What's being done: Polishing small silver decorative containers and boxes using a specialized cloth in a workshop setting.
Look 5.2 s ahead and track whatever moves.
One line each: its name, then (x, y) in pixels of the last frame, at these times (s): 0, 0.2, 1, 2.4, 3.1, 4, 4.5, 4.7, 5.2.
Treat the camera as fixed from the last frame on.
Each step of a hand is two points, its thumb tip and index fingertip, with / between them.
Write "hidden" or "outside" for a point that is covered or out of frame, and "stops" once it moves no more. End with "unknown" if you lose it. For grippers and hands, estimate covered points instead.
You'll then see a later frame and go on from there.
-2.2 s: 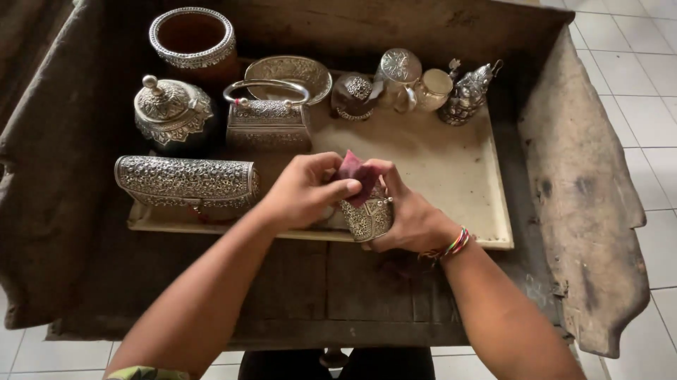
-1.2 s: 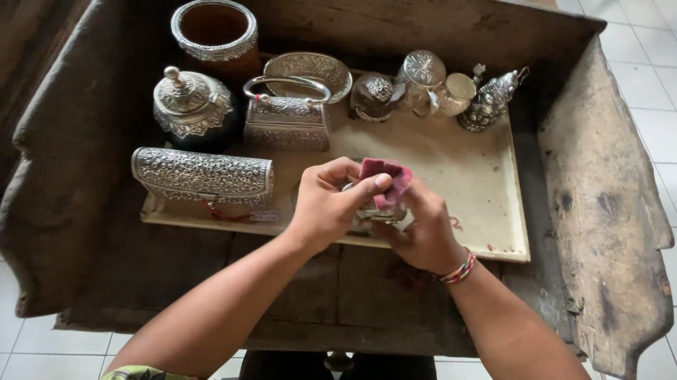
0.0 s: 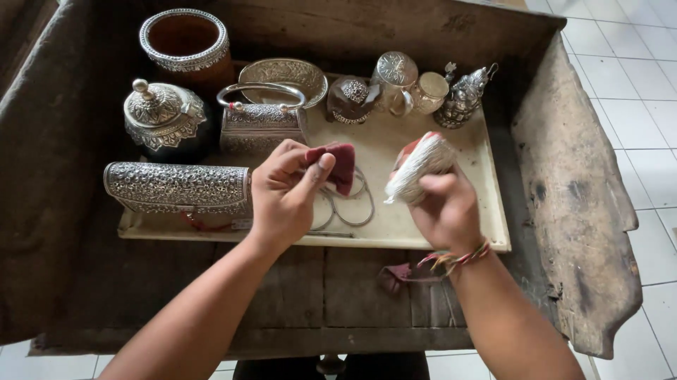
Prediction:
small ornate silver box: (419, 169) (428, 160) (398, 178) (394, 190) (419, 173) (418, 175) (404, 182) (431, 167) (434, 164)
pink polishing cloth: (335, 165) (350, 168) (383, 176) (379, 164) (394, 178) (395, 160) (390, 160) (411, 171) (414, 171)
left hand: (329, 159)/(331, 161) (340, 166)/(342, 164) (391, 213)/(397, 174) (399, 212)/(391, 154) (406, 231)/(391, 156) (416, 239)/(393, 146) (415, 232)/(387, 137) (426, 260)/(407, 161) (427, 257)/(411, 160)
right hand: (418, 177)/(420, 147) (443, 154)/(424, 151) (403, 185)/(387, 160) (390, 175)/(371, 181) (414, 171)/(396, 185) (404, 178)/(393, 175) (389, 197)/(386, 179) (429, 161)/(422, 170) (427, 155)/(431, 177)

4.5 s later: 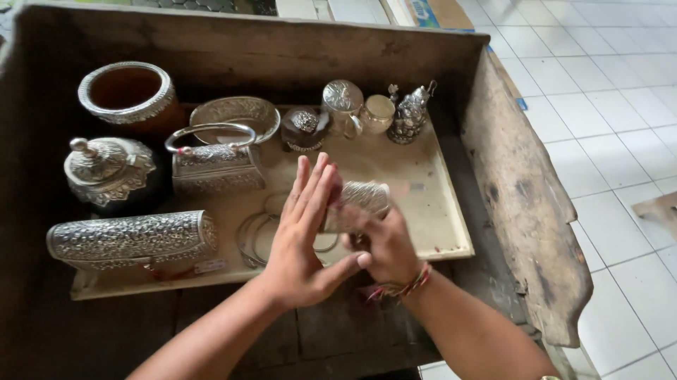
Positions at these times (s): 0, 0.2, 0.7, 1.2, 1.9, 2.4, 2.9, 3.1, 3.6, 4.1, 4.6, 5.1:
small ornate silver box: (358, 206) (383, 187) (386, 184) (388, 181) (368, 194) (390, 180) (385, 180) (368, 195) (366, 196) (371, 188) (386, 177) (390, 178)
pink polishing cloth: (334, 190) (357, 197) (360, 196) (363, 197) (340, 172) (364, 194) (358, 195) (343, 181) (341, 175) (342, 178) (355, 185) (362, 193)
left hand: (367, 256)/(329, 169) (382, 281)/(352, 188) (383, 278)/(357, 186) (386, 274)/(358, 186) (371, 256)/(338, 171) (386, 272)/(360, 185) (384, 269)/(356, 183) (374, 242)/(341, 161) (373, 249)/(335, 165) (375, 252)/(339, 170) (381, 257)/(353, 176) (386, 268)/(359, 184)
right hand: (343, 223)/(341, 205) (380, 183)/(376, 191) (377, 177)/(386, 197) (382, 175)/(378, 203) (345, 224)/(343, 194) (383, 171)/(376, 185) (375, 172)/(373, 181) (352, 192)/(352, 185) (351, 192)/(343, 183) (358, 193)/(347, 189) (364, 200)/(371, 172) (381, 171)/(373, 186)

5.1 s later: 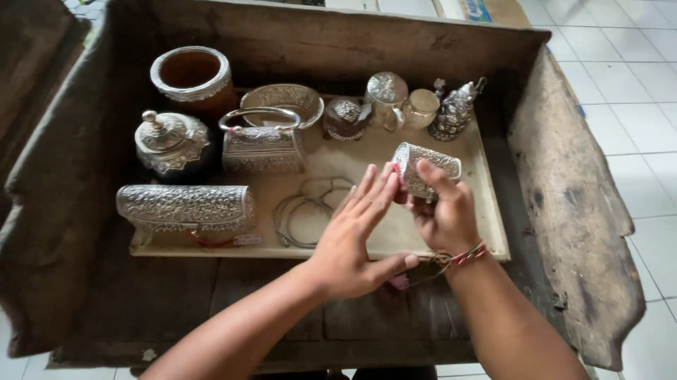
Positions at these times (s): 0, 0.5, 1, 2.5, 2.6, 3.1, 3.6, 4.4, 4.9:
small ornate silver box: (427, 171) (429, 168) (407, 185) (425, 167) (405, 177) (413, 182) (418, 176) (406, 183) (405, 187)
pink polishing cloth: (399, 183) (399, 178) (385, 173) (406, 170) (392, 166) (384, 169) (375, 177) (348, 175) (362, 190)
left hand: (416, 259)/(396, 173) (415, 256)/(397, 170) (408, 232)/(384, 150) (429, 221)/(406, 151) (419, 207)/(392, 135) (413, 234)/(389, 151) (369, 186)/(377, 165) (350, 182)/(365, 171) (370, 189)/(374, 179)
right hand: (419, 163)/(409, 178) (421, 163)/(410, 173) (398, 179)/(391, 184) (420, 160)/(412, 171) (403, 177)/(409, 172) (405, 179)/(393, 179) (413, 179)/(416, 174) (403, 179)/(407, 179) (399, 189)/(401, 184)

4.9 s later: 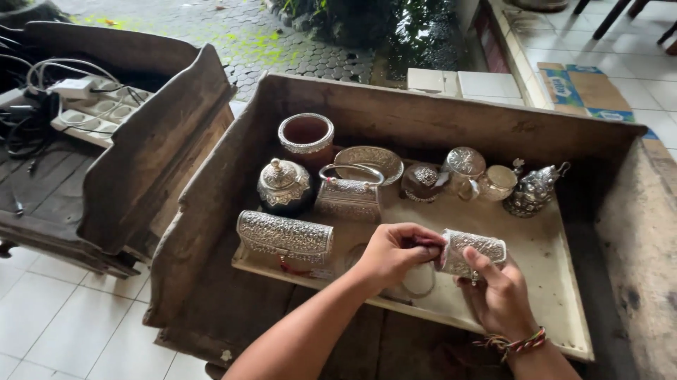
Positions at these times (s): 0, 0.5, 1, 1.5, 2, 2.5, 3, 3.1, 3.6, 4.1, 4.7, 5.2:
pink polishing cloth: (432, 249) (434, 232) (436, 241) (438, 249) (445, 254) (447, 244) (438, 246) (431, 243) (417, 240) (418, 225) (434, 239) (430, 229)
left hand: (440, 250)/(444, 241) (442, 233)/(448, 248) (449, 246)/(456, 224) (453, 250)/(452, 224) (456, 265)/(456, 224) (449, 251)/(450, 230) (438, 248)/(441, 234) (429, 245)/(433, 238) (418, 245)/(423, 247) (416, 239)/(417, 220) (439, 257)/(437, 235) (433, 238)/(432, 232)
right hand: (467, 256)/(469, 251) (448, 284)/(468, 257) (449, 275)/(458, 250) (467, 256)/(461, 247) (483, 242)/(468, 246) (472, 249)/(460, 252) (471, 247)/(464, 249) (471, 244)/(464, 244) (468, 244)/(463, 243) (470, 245)/(463, 245) (475, 239)/(460, 243) (473, 246)/(464, 244)

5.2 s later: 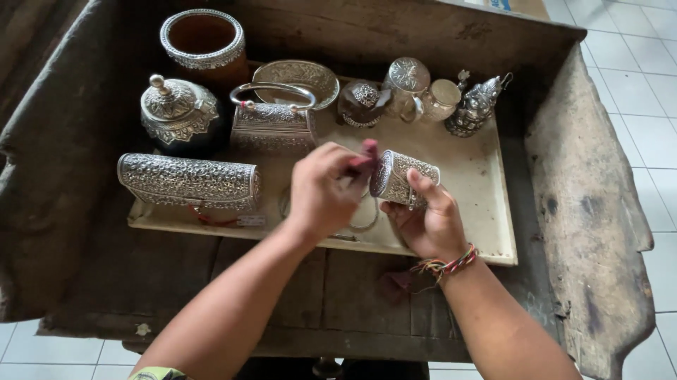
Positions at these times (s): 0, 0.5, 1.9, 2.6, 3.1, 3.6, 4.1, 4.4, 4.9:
small ornate silver box: (405, 178) (418, 175) (441, 162) (416, 178) (432, 168) (448, 159) (435, 176) (429, 175) (420, 179)
pink polishing cloth: (366, 157) (401, 169) (422, 171) (400, 161) (413, 167) (430, 174) (416, 167) (407, 164) (396, 159)
left hand: (370, 168)/(369, 162) (391, 191)/(401, 157) (432, 236)/(418, 156) (421, 221)/(396, 134) (432, 238)/(410, 146) (444, 254)/(426, 156) (433, 248)/(413, 151) (430, 236)/(401, 146) (418, 221)/(387, 142)
right hand: (413, 173)/(402, 172) (430, 166)/(418, 169) (446, 151)/(436, 157) (441, 193)/(425, 157) (432, 158)/(420, 162) (447, 146)/(440, 166) (432, 158)/(434, 158) (416, 200)/(427, 158) (417, 172)/(416, 165)

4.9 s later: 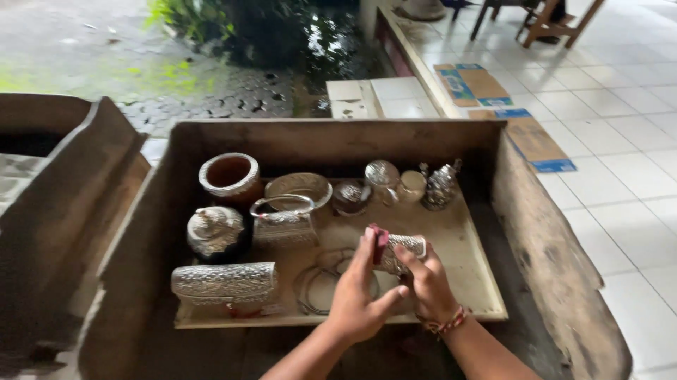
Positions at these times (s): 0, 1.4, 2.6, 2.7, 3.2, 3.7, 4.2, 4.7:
small ornate silver box: (403, 253) (407, 258) (412, 257) (422, 245) (417, 248) (400, 260) (421, 246) (420, 248)
pink polishing cloth: (379, 242) (387, 245) (386, 241) (396, 250) (391, 249) (380, 237) (394, 242) (394, 241)
left hand: (405, 289)/(370, 230) (409, 292)/(382, 234) (410, 291)/(382, 232) (415, 299)/(392, 241) (414, 296)/(389, 236) (402, 284)/(376, 228) (416, 298)/(393, 234) (409, 293)/(385, 233)
right hand: (399, 248)/(399, 243) (399, 245)/(405, 246) (407, 241)/(415, 246) (423, 235)/(427, 239) (411, 238)/(412, 247) (384, 279)/(387, 264) (417, 239)/(418, 237) (416, 244)/(417, 243)

